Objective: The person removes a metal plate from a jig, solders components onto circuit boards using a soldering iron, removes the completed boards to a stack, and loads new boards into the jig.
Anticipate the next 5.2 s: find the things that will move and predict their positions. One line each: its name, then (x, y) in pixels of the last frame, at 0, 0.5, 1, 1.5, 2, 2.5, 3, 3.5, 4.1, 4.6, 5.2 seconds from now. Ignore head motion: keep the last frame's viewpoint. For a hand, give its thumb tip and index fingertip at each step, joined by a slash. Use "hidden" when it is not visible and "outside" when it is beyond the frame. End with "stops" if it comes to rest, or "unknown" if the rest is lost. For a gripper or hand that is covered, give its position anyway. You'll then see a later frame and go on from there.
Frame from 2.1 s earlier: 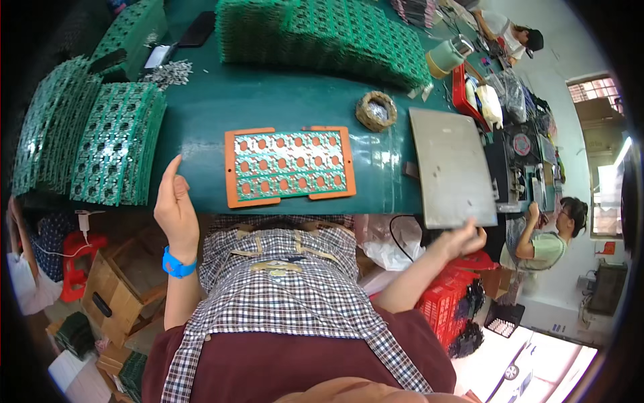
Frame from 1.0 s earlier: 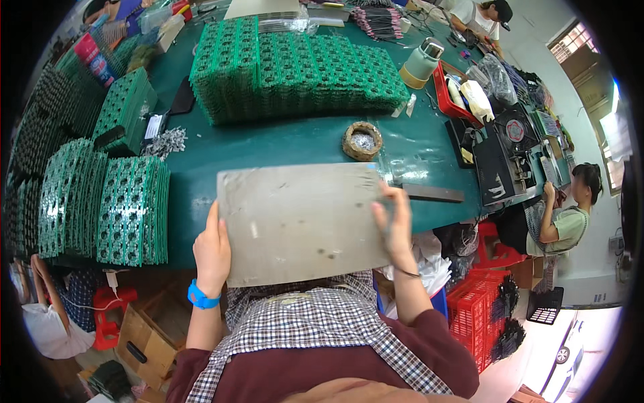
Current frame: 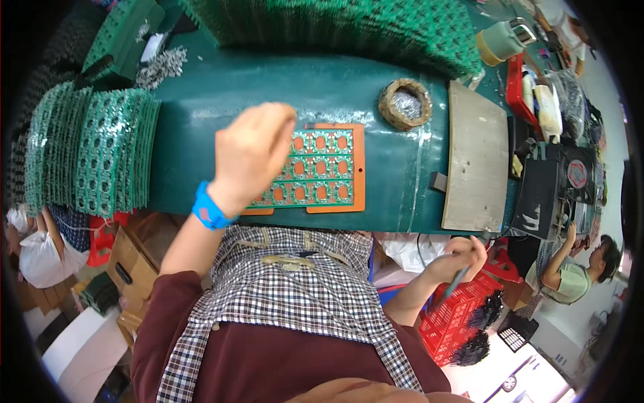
soldering iron: (463, 270) (399, 195) (391, 192) (393, 212) (397, 225) (391, 240) (383, 239) (381, 218) (387, 197) (386, 189) (377, 207)
thin solder wire: hidden (345, 137) (350, 141) (347, 164) (348, 179) (349, 194) (340, 200) (338, 174) (334, 148) (331, 141) (327, 163)
left hand: (289, 123)/(290, 118) (334, 146)/(338, 138) (334, 156)/(343, 143) (330, 176)/(339, 162) (330, 191)/(340, 177) (329, 209)/(339, 193) (323, 206)/(330, 196) (323, 191)/(330, 175) (322, 156)/(327, 148) (316, 151)/(320, 142) (316, 174)/(316, 165)
right hand: (472, 259)/(471, 237) (391, 190)/(398, 182) (382, 185)/(389, 177) (392, 206)/(392, 199) (397, 218)/(395, 210) (390, 235)/(389, 228) (379, 232)/(378, 226) (376, 213)/(378, 204) (384, 192)/(384, 181) (383, 184)/(383, 175) (376, 199)/(374, 194)

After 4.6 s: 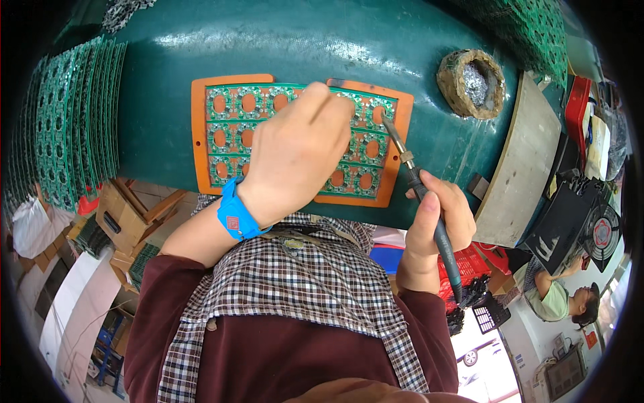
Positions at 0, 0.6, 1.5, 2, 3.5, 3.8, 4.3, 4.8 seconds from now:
soldering iron: (422, 193) (406, 218) (387, 250) (386, 239) (380, 203) (369, 217) (364, 243) (351, 249)
thin solder wire: (360, 108) (350, 139) (331, 176) (327, 168) (323, 119) (322, 140) (319, 169) (304, 181)
left hand: (336, 118)/(344, 107) (332, 150)/(333, 140) (312, 184)/(319, 174) (307, 176)/(313, 165) (311, 134)/(308, 123) (308, 151)/(307, 143) (307, 179)/(304, 175) (287, 186)/(293, 177)
right hand: (419, 186)/(423, 173) (407, 207)/(406, 198) (387, 245)/(387, 234) (389, 234)/(388, 222) (381, 195)/(381, 182) (370, 206)/(369, 195) (364, 235)/(363, 226) (348, 240)/(347, 231)

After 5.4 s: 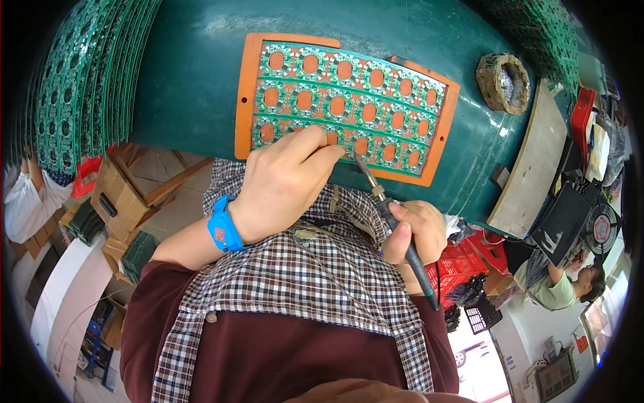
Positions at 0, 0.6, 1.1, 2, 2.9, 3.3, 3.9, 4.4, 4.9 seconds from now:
soldering iron: (395, 224) (433, 220) (429, 191) (419, 177) (402, 158) (394, 192) (385, 225) (370, 222) (378, 197)
thin solder wire: (348, 153) (340, 142) (355, 109) (355, 85) (354, 75) (346, 107) (334, 138) (325, 150) (329, 116)
left hand: (328, 160)/(335, 152) (322, 154)/(330, 145) (337, 121)/(341, 112) (338, 98)/(343, 88) (341, 88)/(340, 77) (332, 119)/(331, 111) (317, 146)/(322, 140) (307, 155)/(311, 146) (313, 124)/(317, 114)
right hand: (397, 217)/(396, 207) (443, 231)/(436, 209) (435, 201)/(436, 176) (417, 175)/(419, 157) (401, 148)/(404, 134) (395, 182)/(394, 166) (386, 220)/(382, 207) (374, 218)/(373, 202) (375, 188)/(376, 170)

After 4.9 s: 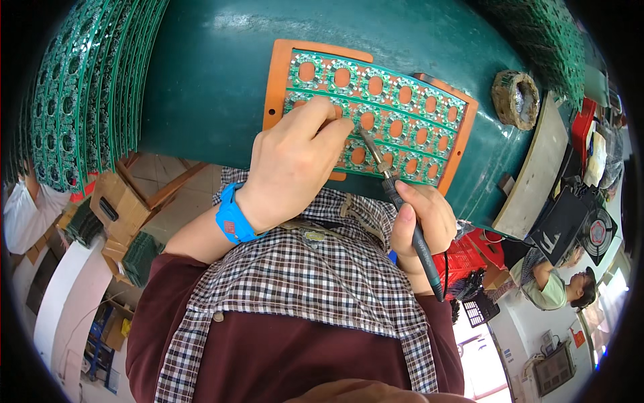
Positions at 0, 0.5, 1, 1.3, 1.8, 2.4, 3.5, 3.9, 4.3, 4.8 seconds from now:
soldering iron: (402, 208) (407, 200) (414, 172) (422, 169) (409, 182) (416, 183) (429, 153) (422, 165) (387, 226) (389, 219)
thin solder wire: (356, 127) (349, 117) (360, 87) (358, 85) (342, 92) (331, 91) (348, 69) (332, 68) (331, 138) (345, 143)
left hand: (339, 135)/(345, 125) (333, 128)/(335, 120) (341, 97)/(346, 89) (337, 101)/(344, 91) (327, 100)/(332, 91) (321, 105)/(318, 99) (328, 72)/(334, 66) (318, 81)/(323, 74) (311, 145)/(319, 135) (321, 147)/(333, 138)
right hand: (400, 199)/(401, 182) (408, 195)/(408, 177) (411, 163)/(415, 146) (419, 161)/(421, 145) (408, 173)/(408, 157) (415, 176)/(415, 163) (425, 139)/(423, 125) (415, 157)/(419, 137) (390, 223)/(391, 207) (388, 212)/(389, 199)

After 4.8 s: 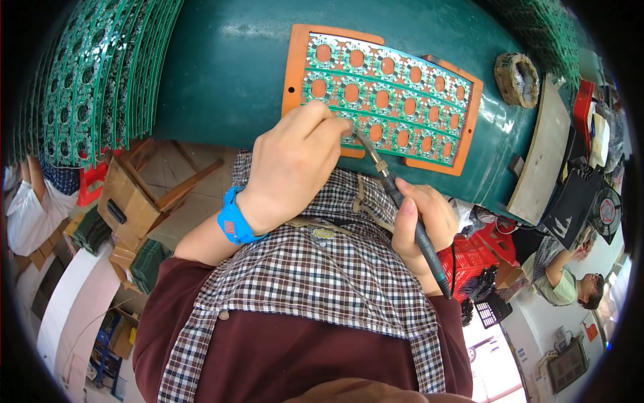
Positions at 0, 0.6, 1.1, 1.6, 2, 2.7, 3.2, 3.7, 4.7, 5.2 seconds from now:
soldering iron: (401, 204) (395, 208) (394, 182) (406, 166) (400, 148) (389, 138) (383, 177) (378, 207) (388, 192) (373, 179)
thin solder wire: (353, 129) (339, 135) (337, 103) (323, 77) (334, 70) (321, 60) (317, 94) (314, 124) (306, 109) (314, 99)
left hand: (329, 134)/(341, 124) (317, 137)/(322, 129) (319, 109)/(322, 101) (311, 88)/(309, 80) (322, 80)/(320, 73) (309, 72)/(306, 68) (299, 105)/(303, 97) (300, 135)/(304, 126) (291, 119)/(290, 114) (298, 105)/(300, 97)
right hand: (401, 197)/(401, 184) (394, 199)/(393, 186) (390, 173)/(391, 157) (410, 164)/(407, 144) (396, 140)/(398, 123) (386, 131)/(390, 115) (384, 165)/(383, 148) (380, 199)/(378, 183) (386, 187)/(386, 170) (367, 165)/(365, 148)

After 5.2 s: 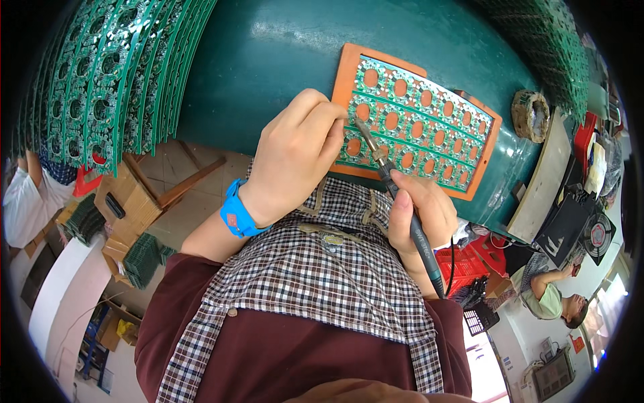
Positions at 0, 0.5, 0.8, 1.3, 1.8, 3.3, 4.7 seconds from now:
soldering iron: (401, 199) (403, 170) (422, 173) (515, 191) (554, 48) (525, 167) (486, 153)
green circuit board panel: (424, 132) (424, 132) (424, 132) (424, 132) (410, 124) (86, 80) (86, 80)
green circuit board panel: hidden hidden hidden hidden hidden (419, 107) (397, 127)
thin solder wire: (351, 118) (350, 84) (350, 88) hidden hidden hidden hidden
left hand: (335, 121)/(339, 114) (335, 91)/(333, 85) (339, 96)/(336, 90) (335, 106)/(322, 112) (336, 111)/(330, 92) (84, 127)/(81, 140) (311, 140)/(334, 125)
right hand: (396, 187)/(397, 172) (399, 159)/(402, 145) (424, 165)/(426, 149) (514, 165)/(530, 158) (566, 53)/(569, 43) (492, 178)/(497, 173) (472, 165)/(480, 155)

